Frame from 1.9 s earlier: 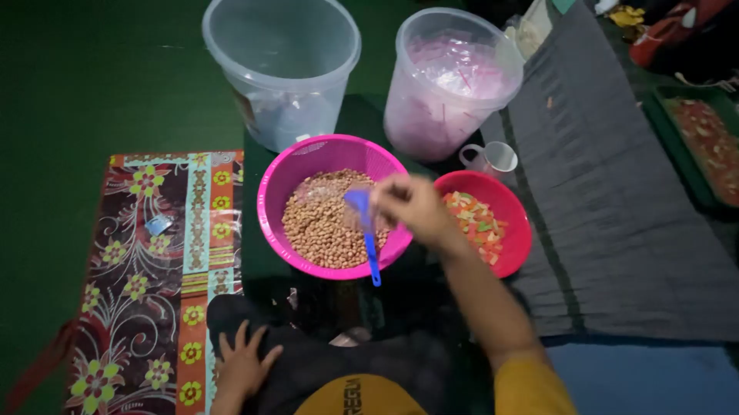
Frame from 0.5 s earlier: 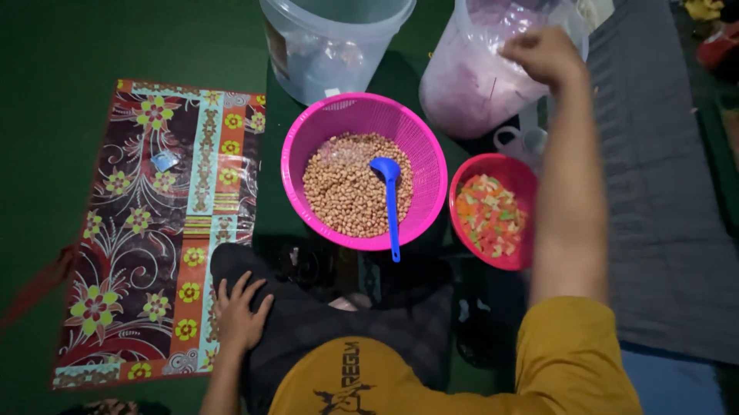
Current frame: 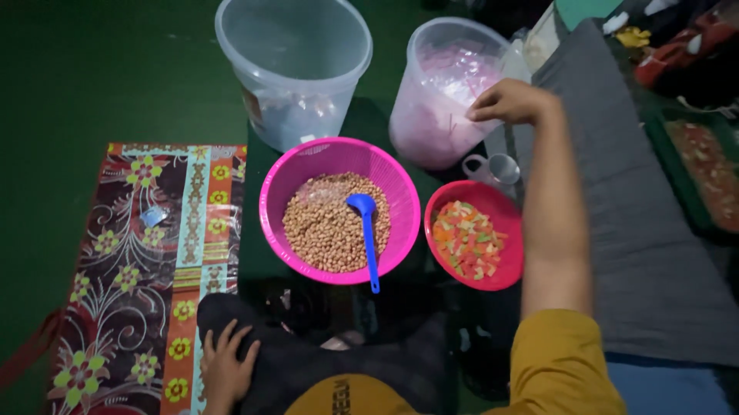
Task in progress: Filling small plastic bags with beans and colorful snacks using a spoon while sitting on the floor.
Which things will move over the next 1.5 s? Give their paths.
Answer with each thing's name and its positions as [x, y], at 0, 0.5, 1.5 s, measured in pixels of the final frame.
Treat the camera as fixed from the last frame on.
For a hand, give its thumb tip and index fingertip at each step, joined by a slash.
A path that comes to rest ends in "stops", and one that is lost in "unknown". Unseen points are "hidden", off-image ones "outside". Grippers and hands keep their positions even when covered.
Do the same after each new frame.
small clear zip bag: [468, 124] [472, 109] [379, 309]
left hand: [257, 345]/[250, 328] [258, 337]/[252, 325] [387, 336]/[385, 334]
right hand: [472, 120]/[472, 117] [475, 115]/[472, 106] [388, 303]/[385, 302]

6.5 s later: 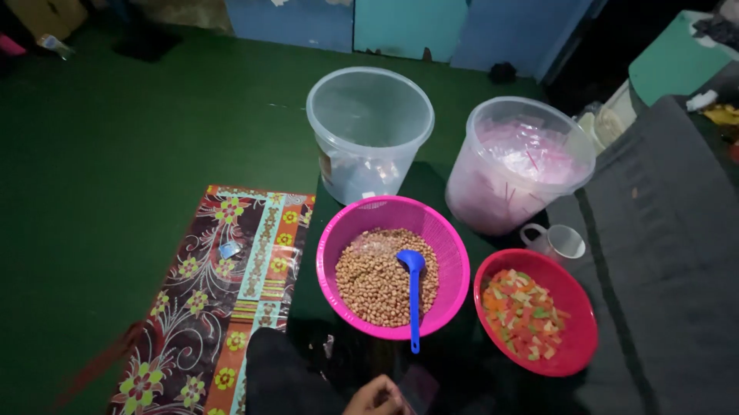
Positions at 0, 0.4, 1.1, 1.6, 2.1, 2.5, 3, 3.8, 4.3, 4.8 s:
small clear zip bag: [416, 390] [410, 407] [407, 398] [394, 384] [403, 385] [394, 396] [394, 387] [550, 224] hidden hidden
left hand: [404, 397]/[396, 401] [407, 396]/[402, 401] [407, 403]/[399, 401] [395, 387]/[398, 384] [389, 385]/[387, 388] [395, 401]/[393, 403] [395, 395]/[393, 398] [307, 410]/[308, 395] [288, 392]/[290, 382] [290, 381]/[287, 367]
right hand: outside outside [408, 412]/[407, 381] [398, 379]/[401, 376] [430, 364]/[445, 353] [390, 392]/[398, 393] [397, 386]/[395, 385] [564, 210]/[577, 207] [518, 197]/[514, 189] [418, 279]/[415, 272]

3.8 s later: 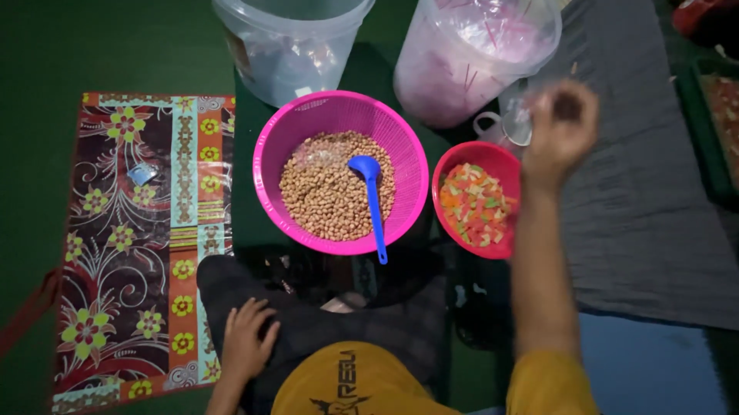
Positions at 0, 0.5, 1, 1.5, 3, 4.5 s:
small clear zip bag: [322, 152] [322, 152] [322, 152] [311, 155] [358, 308] [362, 302]
left hand: [277, 326]/[275, 313] [252, 315]/[253, 305] [253, 304]/[246, 291] [251, 307]/[247, 293] [358, 309]/[352, 309] [360, 320]/[359, 316]
right hand: [542, 94]/[559, 89] [486, 81]/[484, 71] [376, 188]/[374, 181] [329, 175]/[333, 172] [361, 309]/[380, 307] [370, 316]/[376, 312]

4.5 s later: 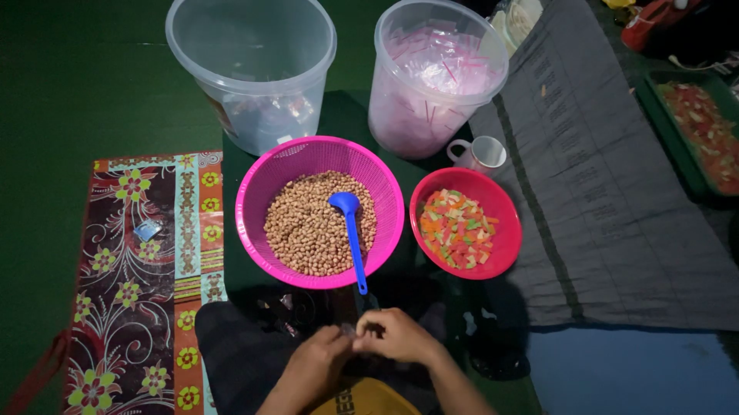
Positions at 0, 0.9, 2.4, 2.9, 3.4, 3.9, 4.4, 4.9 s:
blue plastic spoon: [352, 236] [352, 236] [352, 236] [352, 236] [352, 236] [352, 236] [360, 213] [378, 213]
small clear zip bag: [349, 333] [348, 335] [356, 335] [357, 338] [351, 335] [307, 298] [275, 231] [295, 232]
left hand: [348, 352]/[347, 348] [348, 346]/[342, 343] [355, 357]/[349, 354] [357, 361]/[350, 358] [348, 357]/[342, 356] [290, 316]/[291, 309] [270, 241]/[270, 236] [289, 236]/[288, 235]
right hand: [354, 346]/[360, 341] [359, 332]/[357, 335] unknown

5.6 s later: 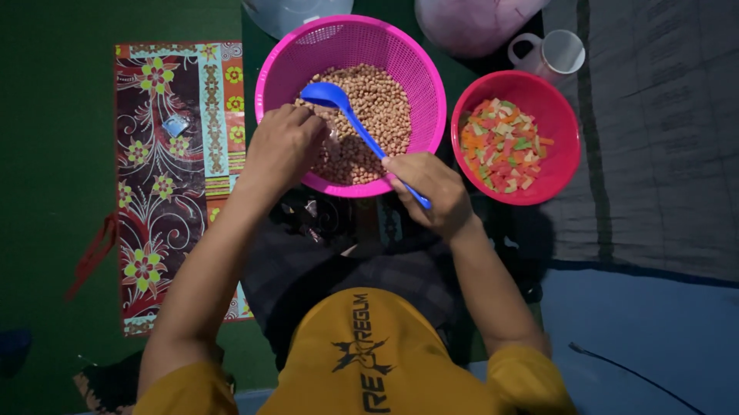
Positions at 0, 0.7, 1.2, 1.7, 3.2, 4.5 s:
blue plastic spoon: [364, 135] [380, 139] stops
small clear zip bag: [327, 141] [322, 154] [352, 210] [354, 220] [362, 236] hidden
left hand: [319, 138]/[319, 130] [345, 151]/[340, 152] [348, 216]/[347, 196] [349, 220]/[350, 220] [357, 246]/[364, 227] [286, 227]/[273, 214]
right hand: [392, 180]/[385, 165] [385, 179]/[386, 146] [362, 215]/[363, 209] [358, 216]/[361, 222] [422, 249]/[436, 238] [441, 224]/[451, 229]

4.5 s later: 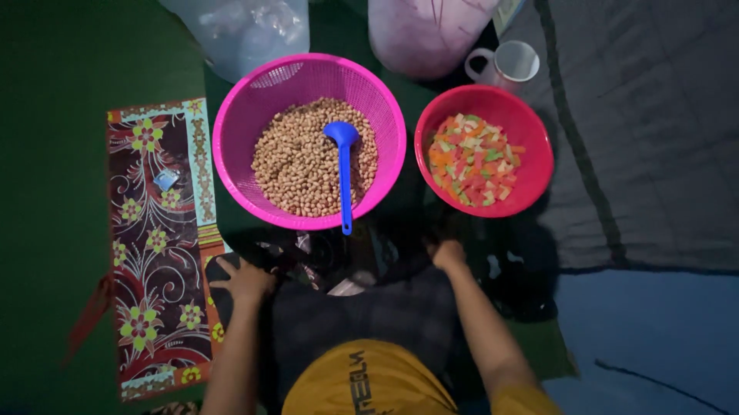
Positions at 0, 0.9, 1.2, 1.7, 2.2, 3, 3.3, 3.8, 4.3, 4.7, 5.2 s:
left hand: [269, 270]/[255, 258] [279, 270]/[266, 271] [283, 274]/[260, 276] [347, 283]/[339, 289] [351, 288]/[344, 291] [356, 290]/[338, 289] [355, 291]/[351, 293] [348, 291]/[343, 289] [273, 338]/[272, 318] [263, 336]/[265, 315] [265, 331]/[266, 312]
right hand: [429, 248]/[441, 252] [416, 243]/[431, 240] [415, 239]/[419, 232] [429, 246]/[430, 243] [444, 253]/[450, 244] [381, 220]/[389, 212] [372, 219]/[371, 194] [367, 213]/[380, 188] [427, 69]/[431, 53] outside outside

